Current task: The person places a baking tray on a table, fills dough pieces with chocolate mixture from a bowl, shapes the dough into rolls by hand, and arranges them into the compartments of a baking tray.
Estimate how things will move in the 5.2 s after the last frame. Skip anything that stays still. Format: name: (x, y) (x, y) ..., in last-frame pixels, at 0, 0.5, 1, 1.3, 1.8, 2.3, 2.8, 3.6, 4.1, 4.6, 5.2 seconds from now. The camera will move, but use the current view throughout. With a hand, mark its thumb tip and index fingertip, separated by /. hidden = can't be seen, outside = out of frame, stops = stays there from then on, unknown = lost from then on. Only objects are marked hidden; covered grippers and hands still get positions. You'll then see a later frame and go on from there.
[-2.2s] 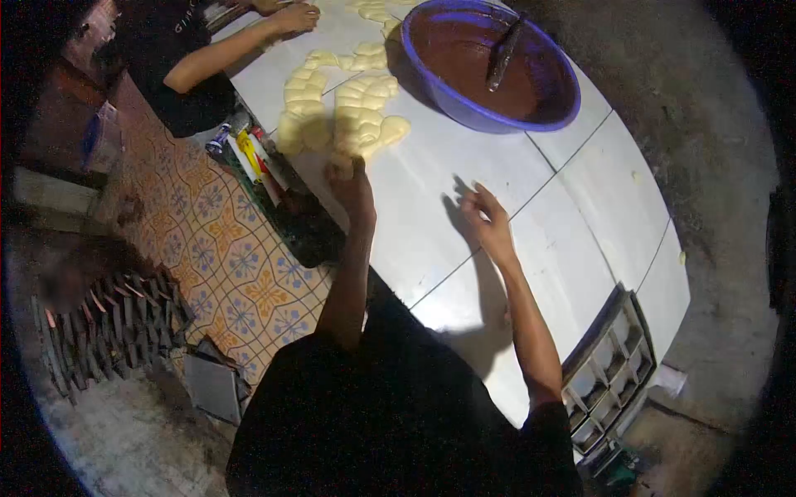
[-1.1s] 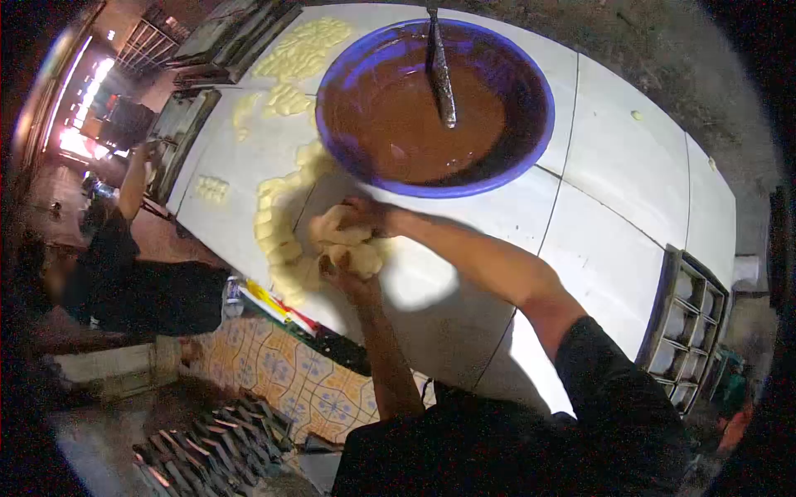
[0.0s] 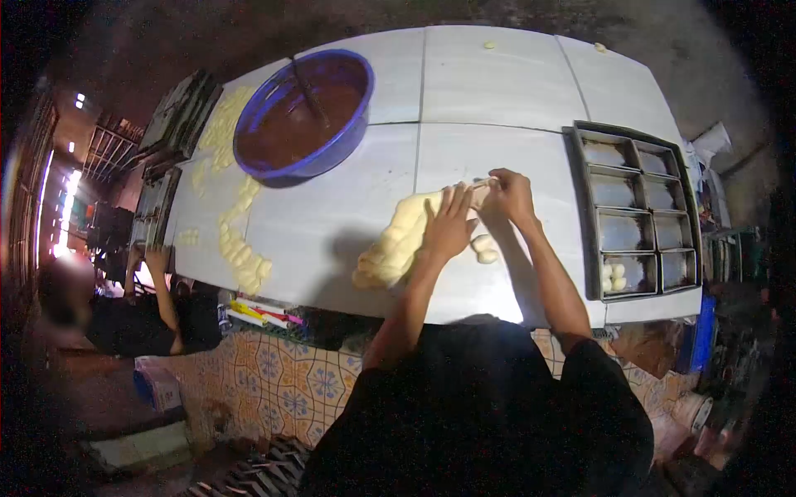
small dough piece: (480, 190) (567, 209) (584, 174) (525, 180) (525, 180) (525, 180) (525, 180) (525, 180) (525, 180) (523, 178) (486, 232)
small dough piece: hidden hidden (460, 256) (480, 252) (486, 228) (386, 100) (356, 98) (503, 245) (505, 285) (513, 247) hidden
left hand: (474, 221)/(466, 189) (530, 244)/(522, 192) (474, 239)/(476, 228) (476, 234)/(479, 218) (484, 233)/(480, 230) (340, 93)/(382, 99) (346, 81)/(357, 104) (493, 252)/(490, 245) (502, 276)/(498, 264) (452, 258)/(455, 253) (491, 230)/(490, 223)
right hand: (496, 180)/(494, 171) (588, 205)/(584, 196) (600, 210)/(604, 193) (486, 260)/(484, 239) (493, 214)/(479, 207) (498, 205)/(492, 160) (481, 187)/(481, 166) (518, 248)/(515, 236) (511, 276)/(499, 261) (533, 195)/(529, 174) (501, 224)/(493, 214)

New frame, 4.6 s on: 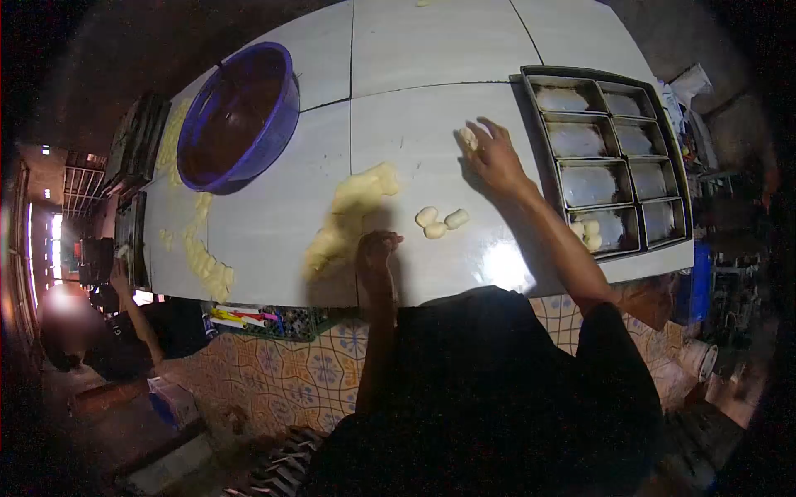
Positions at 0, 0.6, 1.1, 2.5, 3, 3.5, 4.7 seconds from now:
small dough piece: (468, 138) (427, 206) (401, 156) (423, 206) (442, 236) (447, 212) hidden
bunch of shaped dough rolls: (432, 222) (432, 222) (432, 222) (432, 222) (432, 222) (432, 222) (599, 226)
left hand: (388, 241)/(391, 235) (421, 207)/(420, 199) (311, 159)/(368, 139) (417, 212)/(412, 205) (441, 236)/(430, 225) (423, 238)/(408, 208) (432, 233)/(413, 213)
right hand: (475, 157)/(467, 134) (430, 199)/(421, 188) (410, 210)/(408, 155) (430, 212)/(423, 200) (442, 226)/(439, 223) (451, 221)/(433, 205) (623, 220)/(610, 210)

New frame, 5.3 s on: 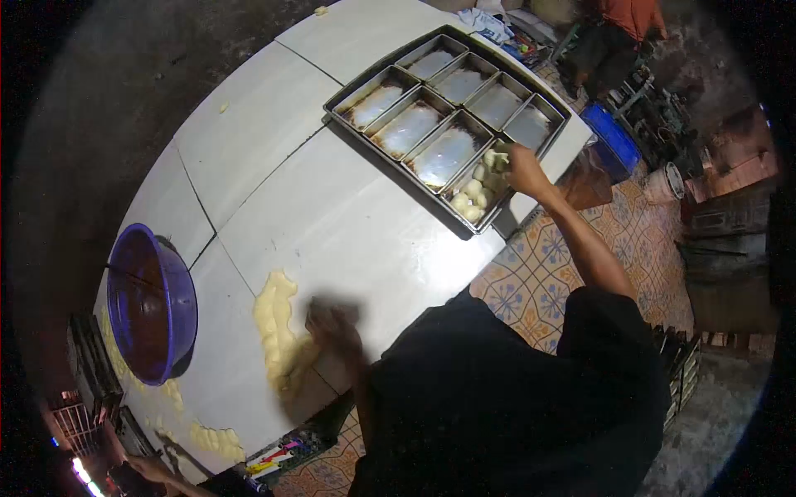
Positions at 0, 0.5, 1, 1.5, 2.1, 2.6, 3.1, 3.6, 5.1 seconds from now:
large clump of dough portions: (282, 332) (282, 332) (280, 338) (283, 343) (281, 350) (280, 350) (284, 358) (275, 364) (261, 367)
small dough piece: hidden hidden (289, 273) (326, 195) (344, 218) stops
small dough piece: hidden hidden hidden hidden (277, 296) (313, 247) (301, 246) stops
small dough piece: hidden hidden hidden hidden hidden hidden (280, 294) (267, 256) (267, 256)
small dough piece: hidden hidden hidden hidden hidden hidden hidden (281, 304) (296, 200)
left hand: (332, 307)/(314, 300) (330, 307)/(323, 302) (283, 315)/(265, 302) (288, 293)/(257, 290) (285, 314)/(255, 305) (265, 324)/(244, 320) (270, 316)/(259, 311) (272, 319)/(256, 312) (259, 283)/(232, 269)
right hand: (501, 173)/(496, 152) (500, 171)/(491, 157) (298, 277)/(288, 263) (310, 183)/(312, 180) (276, 298)/(271, 288) (328, 257)/(328, 243) (273, 294)/(266, 290) (270, 316)/(246, 298) (272, 303)/(247, 252)

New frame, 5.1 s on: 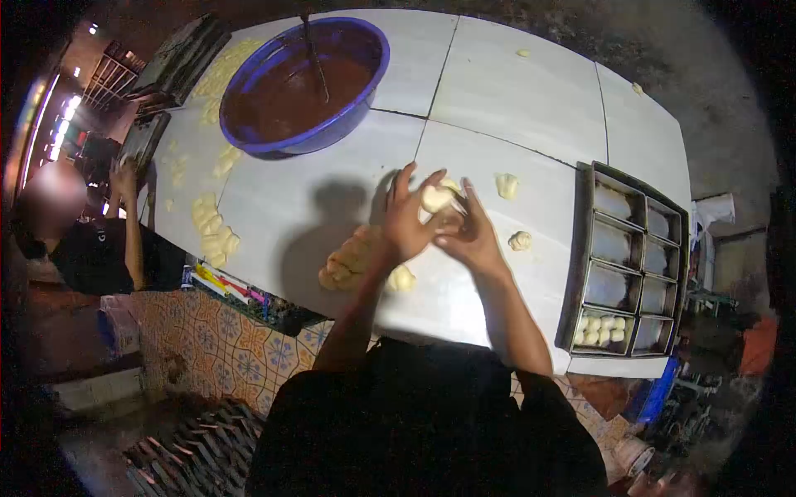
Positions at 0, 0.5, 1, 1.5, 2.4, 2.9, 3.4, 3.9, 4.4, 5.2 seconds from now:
small dough piece: (439, 196) (399, 197) stops
small dough piece: (400, 280) (400, 280) (511, 323) (469, 266) (335, 83) (379, 114) (456, 257) (461, 292) (441, 277) (443, 282)
small dough piece: hidden hidden hidden hidden hidden hidden hidden (475, 258) (475, 258) (447, 267)
left hand: (444, 212)/(441, 177) (350, 266)/(327, 246) (395, 280)/(392, 274) (466, 284)/(457, 248) (334, 53)/(338, 70) (333, 63)/(390, 97) (459, 267)/(459, 249) (456, 288)/(449, 277) (422, 293)/(417, 265) (447, 273)/(446, 266)
right hand: (439, 239)/(463, 181) (407, 235)/(398, 206) (526, 335)/(509, 312) (475, 276)/(476, 263) (461, 248)/(466, 206) (465, 220)/(461, 195) (467, 281)/(467, 266) (470, 292)/(464, 286) (442, 290)/(438, 272) (457, 258)/(448, 250)

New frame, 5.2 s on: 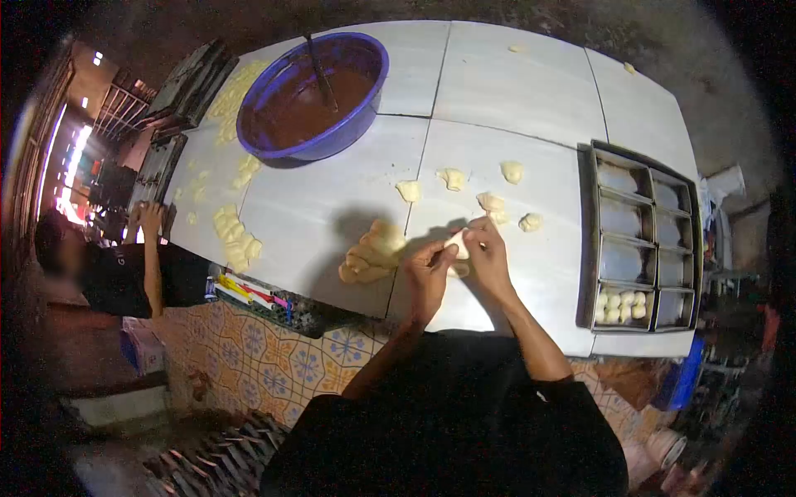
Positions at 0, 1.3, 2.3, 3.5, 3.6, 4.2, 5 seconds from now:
small dough piece: (530, 222) (530, 222) (530, 222) (468, 256) (467, 265) (337, 93) (456, 230)
small dough piece: (458, 245) (447, 183) (463, 296) hidden hidden (454, 268) (454, 268)
left hand: (457, 250)/(457, 245) (389, 143)/(440, 167) (456, 282)/(452, 265) (474, 260)/(470, 252) (474, 264)/(471, 256) (329, 66)/(336, 88) (417, 196)/(452, 211)
right hand: (465, 234)/(456, 228) (470, 199)/(450, 195) (459, 288)/(450, 273) (483, 242)/(472, 235) (494, 233)/(473, 228) (471, 239)/(486, 190) (473, 226)/(460, 227)

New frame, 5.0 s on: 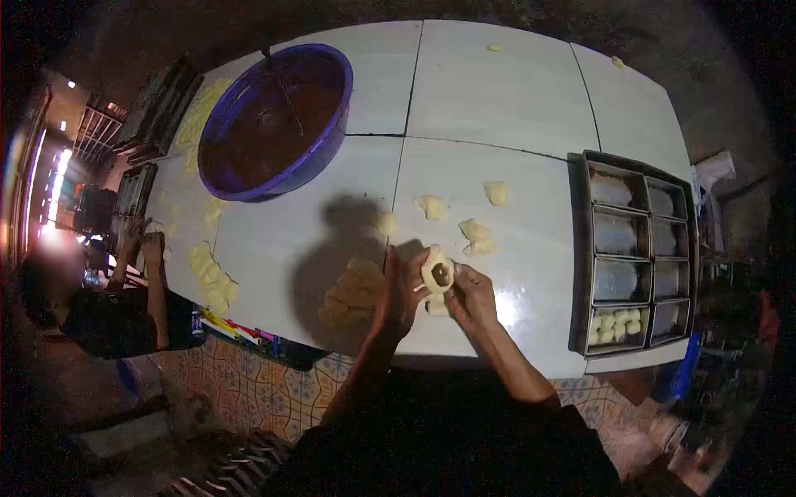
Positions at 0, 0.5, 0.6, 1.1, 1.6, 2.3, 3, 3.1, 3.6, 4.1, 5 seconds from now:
small dough piece: (438, 270) (462, 308) (460, 318) (460, 351) (459, 307) (459, 307) (459, 307) (459, 307) hidden hidden hidden
small dough piece: (480, 247) (480, 247) (480, 247) (480, 247) (466, 235) (474, 284) (392, 185) (318, 147) (302, 154) (434, 261) (450, 340)
left hand: (391, 248)/(432, 251) (462, 321)/(462, 306) (459, 322)/(462, 316) (444, 349)/(435, 308) (458, 334)/(465, 319) (468, 291)/(464, 277) (301, 186)/(370, 169) (270, 125)/(310, 130) (291, 110)/(307, 138) (424, 278)/(423, 260) (445, 348)/(444, 331)
right hand: (456, 267)/(442, 267) (475, 315)/(471, 302) (474, 327)/(468, 313) (462, 354)/(449, 323) (478, 247)/(471, 225) (476, 283)/(475, 267) (453, 289)/(475, 225) (457, 278)/(478, 221) (441, 274)/(456, 232) (443, 284)/(445, 270) (447, 348)/(433, 329)

